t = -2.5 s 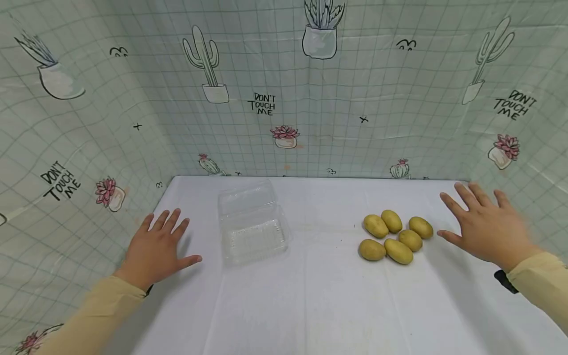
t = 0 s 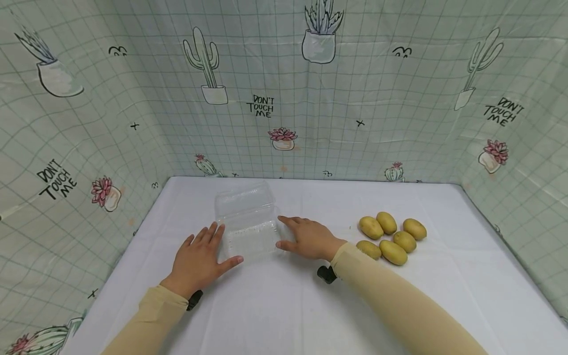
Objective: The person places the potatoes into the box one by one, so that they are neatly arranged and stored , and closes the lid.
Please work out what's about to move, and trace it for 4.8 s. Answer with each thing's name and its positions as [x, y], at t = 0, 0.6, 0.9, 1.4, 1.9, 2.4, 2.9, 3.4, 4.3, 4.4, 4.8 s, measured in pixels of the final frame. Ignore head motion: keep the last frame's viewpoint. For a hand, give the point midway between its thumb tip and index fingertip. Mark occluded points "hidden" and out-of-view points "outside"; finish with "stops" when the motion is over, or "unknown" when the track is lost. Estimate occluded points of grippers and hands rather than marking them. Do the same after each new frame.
clear plastic clamshell box: [249, 224] [249, 224] [254, 224] [277, 232] [298, 237] [311, 240] stops
left hand: [234, 241] [233, 242] [239, 243] [260, 249] [279, 253] [290, 255] stops
right hand: [280, 229] [280, 230] [284, 233] [308, 244] [328, 253] [340, 256] [340, 256] [341, 255] [377, 244] [383, 244] [388, 252]

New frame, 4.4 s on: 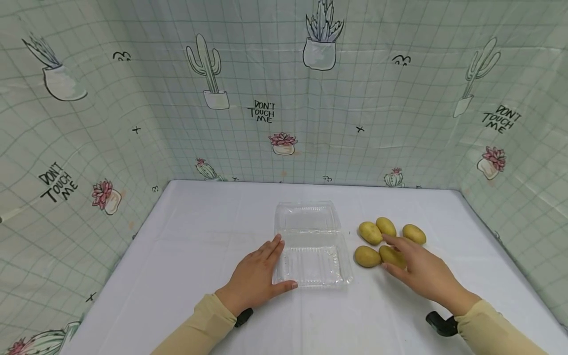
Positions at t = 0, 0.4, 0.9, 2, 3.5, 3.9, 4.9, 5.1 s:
long yellow potato: [390, 256] [391, 257] [390, 257] [390, 256] [390, 252] [381, 245] [314, 257] [310, 258]
right hand: [383, 249] [387, 257] [386, 256] [384, 255] [388, 249] [380, 244] [312, 255] [308, 256]

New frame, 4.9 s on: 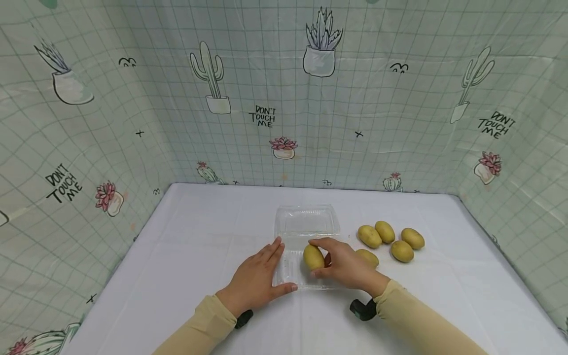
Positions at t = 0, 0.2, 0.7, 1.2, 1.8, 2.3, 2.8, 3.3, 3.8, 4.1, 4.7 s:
long yellow potato: [313, 259] [310, 260] [303, 263] [296, 261] stops
right hand: [312, 257] [308, 259] [303, 260] [299, 258] [297, 258] [299, 258] [300, 258] [298, 257] [305, 253] [327, 241] [369, 253]

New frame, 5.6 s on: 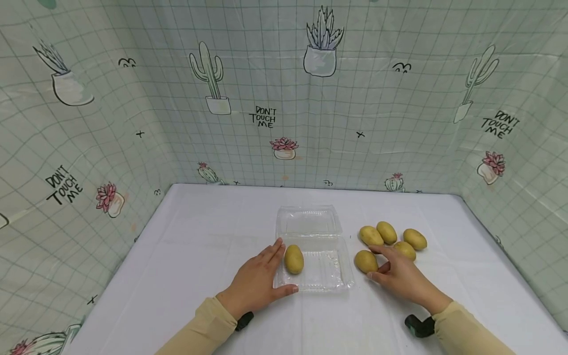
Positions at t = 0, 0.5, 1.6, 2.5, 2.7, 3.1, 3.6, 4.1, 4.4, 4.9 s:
oval yellow potato: [367, 261] [365, 262] [366, 263] [366, 262] [366, 263] [365, 261] [357, 246] [333, 246] [321, 250] [314, 257]
right hand: [370, 259] [366, 260] [367, 260] [366, 260] [366, 260] [367, 259] [358, 246] [334, 246] [323, 250] [315, 255]

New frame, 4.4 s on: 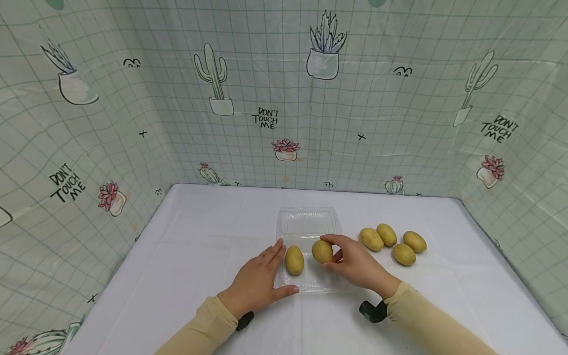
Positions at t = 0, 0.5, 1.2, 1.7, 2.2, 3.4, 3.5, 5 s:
oval yellow potato: [322, 251] [315, 258] stops
right hand: [324, 251] [316, 256] stops

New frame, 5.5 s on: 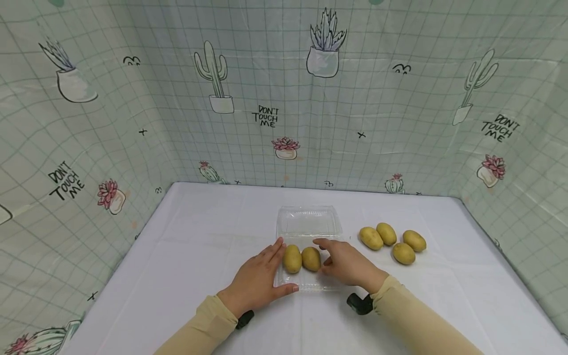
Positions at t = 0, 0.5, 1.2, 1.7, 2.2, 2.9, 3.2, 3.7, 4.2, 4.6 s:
oval yellow potato: [404, 253] [404, 253] [404, 253] [404, 253] [404, 254] [403, 254] [398, 258] [393, 262] stops
right hand: [319, 255] [340, 244] [400, 246] [406, 252] [405, 252] [401, 253] [397, 257] [392, 259] [389, 259] [387, 259]

